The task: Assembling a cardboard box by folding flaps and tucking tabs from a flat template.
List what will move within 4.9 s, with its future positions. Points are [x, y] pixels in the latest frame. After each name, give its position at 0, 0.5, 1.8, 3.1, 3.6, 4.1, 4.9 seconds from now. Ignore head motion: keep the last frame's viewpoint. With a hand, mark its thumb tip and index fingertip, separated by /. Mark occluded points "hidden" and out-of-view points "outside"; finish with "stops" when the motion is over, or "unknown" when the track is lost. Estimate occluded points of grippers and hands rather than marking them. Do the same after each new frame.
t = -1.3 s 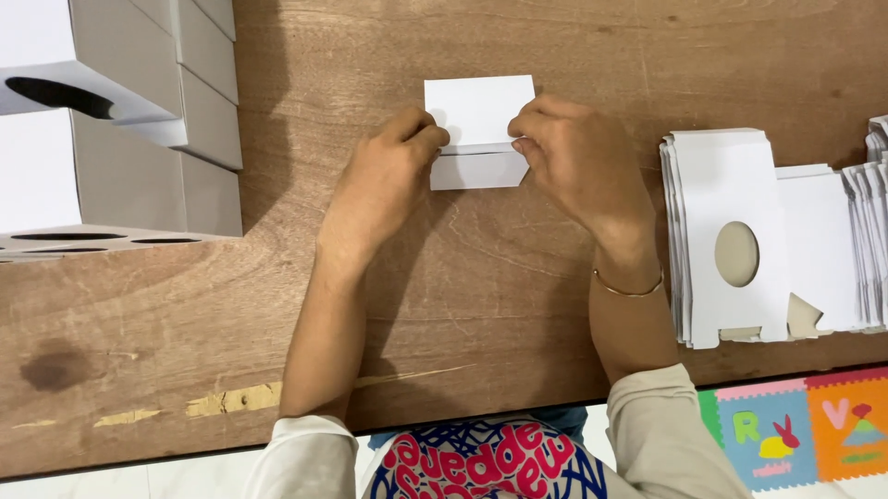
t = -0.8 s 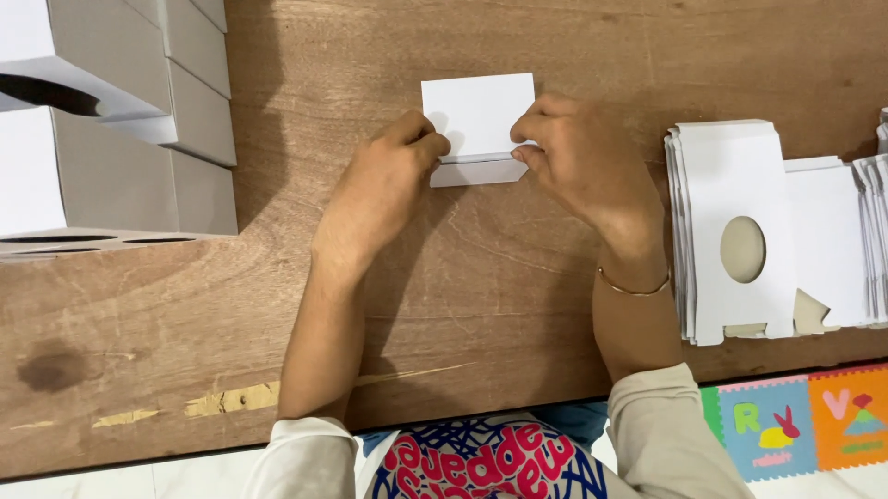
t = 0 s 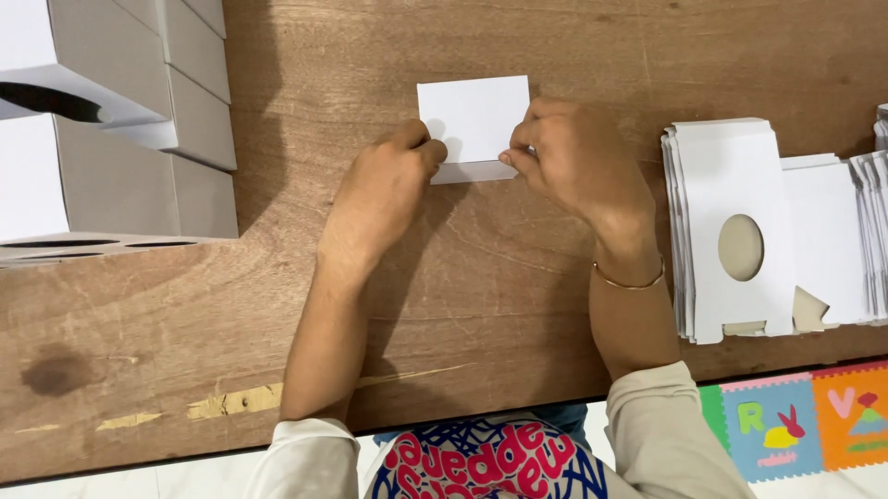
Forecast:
white cardboard box with oval window: [473, 129] [464, 106] [482, 112] [475, 113] [468, 111] [465, 113] [455, 116]
left hand: [444, 175]/[428, 173] [467, 200]/[453, 109] [444, 156]/[445, 140] [448, 154]/[453, 150] stops
right hand: [499, 156]/[514, 157] [490, 120]/[511, 116] [477, 147]/[483, 134] [465, 149]/[467, 151] [473, 145]/[473, 144] [461, 142]/[465, 153] [463, 148]/[465, 150]

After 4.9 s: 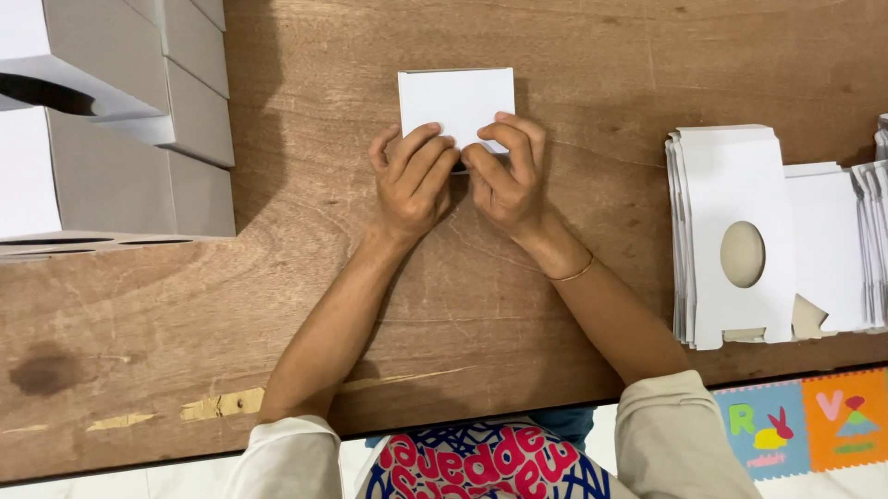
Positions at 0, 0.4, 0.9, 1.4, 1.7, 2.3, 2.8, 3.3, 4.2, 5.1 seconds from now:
white cardboard box with oval window: [457, 119] [444, 114] [440, 115] [433, 115] [424, 114] [422, 114] [427, 112] [432, 102] [435, 99] [438, 97]
left hand: [450, 156]/[460, 153] [436, 147]/[448, 147] [451, 150]/[463, 146] [457, 146]/[469, 146] [450, 145]/[457, 144] [456, 147]/[467, 146] [408, 144]/[404, 137] [376, 130]/[364, 102] [378, 129]/[381, 110] [380, 125]/[385, 107]
right hand: [465, 152]/[466, 154] [477, 146]/[477, 146] [473, 146]/[471, 150] [475, 145]/[473, 143] [478, 146]/[472, 141] [476, 147]/[474, 143] [483, 146]/[479, 144] [466, 141]/[501, 96] [453, 142]/[494, 90] [452, 148]/[505, 73]

